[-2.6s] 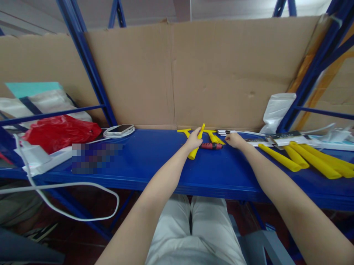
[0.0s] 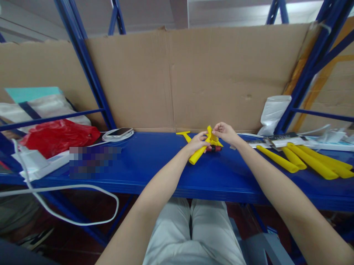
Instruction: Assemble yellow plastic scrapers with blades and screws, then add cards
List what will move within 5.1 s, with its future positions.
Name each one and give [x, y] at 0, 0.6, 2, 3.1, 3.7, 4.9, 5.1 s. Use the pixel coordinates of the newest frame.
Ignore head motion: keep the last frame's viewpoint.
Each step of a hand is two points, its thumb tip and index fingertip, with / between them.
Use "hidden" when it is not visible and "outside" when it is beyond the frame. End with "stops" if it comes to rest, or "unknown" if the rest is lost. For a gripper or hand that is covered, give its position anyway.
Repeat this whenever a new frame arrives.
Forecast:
red and black screwdriver: [212, 149] [212, 149] [219, 134] [226, 124] [219, 125] stops
left hand: [211, 145]/[210, 131] [210, 143]/[211, 129] [201, 140]/[197, 130] [203, 142]/[201, 133] [199, 141]/[196, 132] stops
right hand: [211, 132]/[216, 130] [211, 130]/[216, 128] [223, 124]/[225, 127] [240, 111]/[238, 114] [229, 118]/[231, 115] [237, 110]/[240, 120] [236, 111]/[238, 121]

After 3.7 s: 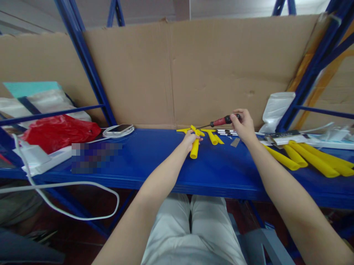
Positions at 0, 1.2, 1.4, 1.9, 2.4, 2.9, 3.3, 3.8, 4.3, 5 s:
right hand: [230, 115]/[232, 112] [239, 107]/[241, 117] [238, 107]/[240, 118] [236, 108]/[235, 114] [239, 107]/[239, 116] [239, 108]/[241, 116] [240, 107]/[238, 115] [238, 109]/[241, 116] [239, 107]/[237, 113] [242, 106]/[238, 115]

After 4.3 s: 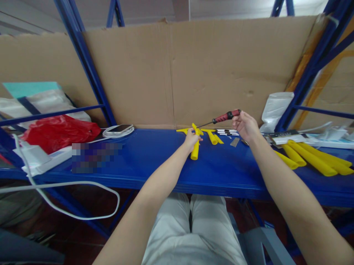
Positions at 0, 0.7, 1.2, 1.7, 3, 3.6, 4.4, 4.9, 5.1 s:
red and black screwdriver: [222, 118] [223, 120] [223, 118] [224, 120] [225, 120] [226, 123] [223, 132] [212, 146] [211, 146]
right hand: [239, 107]/[237, 113] [241, 106]/[237, 115] [238, 108]/[239, 116] [239, 109]/[242, 116] [240, 107]/[243, 116] [235, 113]/[241, 118] [231, 118]/[235, 122] [217, 142]/[222, 145] [215, 144]/[220, 146]

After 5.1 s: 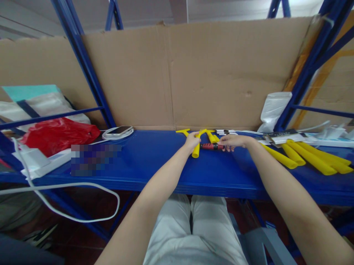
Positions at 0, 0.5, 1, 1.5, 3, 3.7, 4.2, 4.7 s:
yellow plastic scraper: [197, 144] [197, 145] [197, 146] [197, 146] [182, 133] [182, 133] [190, 132] [216, 142]
black and white packaging card: hidden hidden hidden [226, 132] [205, 132] [208, 137] [200, 130] [205, 124]
left hand: [200, 141]/[200, 132] [201, 141]/[200, 133] [200, 142]/[200, 134] [200, 142]/[201, 134] [181, 130]/[176, 126] [179, 129]/[172, 125] [187, 125]/[185, 122] [193, 118]/[204, 118]
right hand: [215, 144]/[220, 146] [239, 134]/[236, 135] [229, 132]/[236, 130] [226, 131]/[233, 127] [214, 129]/[214, 131] [216, 131]/[214, 132] [209, 127]/[209, 129] [216, 123]/[214, 124]

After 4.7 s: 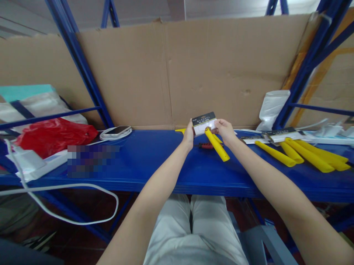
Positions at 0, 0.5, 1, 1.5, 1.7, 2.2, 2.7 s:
black and white packaging card: [204, 124] [203, 126] [201, 131] [198, 131] [198, 131] [200, 130] [201, 130]
left hand: [192, 117]/[203, 118] [196, 127]/[191, 123] [198, 133]/[195, 128] [196, 132]/[193, 128] [195, 132]/[192, 127] [192, 132]/[188, 126] [191, 131]/[188, 127]
right hand: [214, 122]/[213, 123] [214, 123]/[213, 125] [213, 129]/[212, 124] [205, 138]/[203, 132] [206, 137]/[204, 133] [208, 137]/[204, 134] [209, 137]/[202, 138]

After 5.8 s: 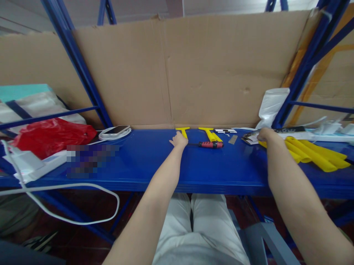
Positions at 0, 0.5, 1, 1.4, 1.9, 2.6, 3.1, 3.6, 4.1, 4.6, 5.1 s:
yellow plastic scraper: [184, 134] [186, 128] [217, 131] [215, 134] [201, 137] stops
thin metal blade: [233, 139] [233, 139] [233, 139] [233, 139] [233, 140] [233, 140] [233, 139] [234, 138] [234, 137] [214, 129] [214, 128]
left hand: [186, 138]/[183, 134] [185, 130]/[184, 123] [203, 135]/[207, 126] [208, 132]/[210, 133] [204, 137]/[204, 132] [203, 139]/[203, 134] [204, 139]/[203, 135] [204, 139]/[204, 135] [204, 140]/[204, 135] [205, 138]/[205, 135] [204, 137]/[205, 132]

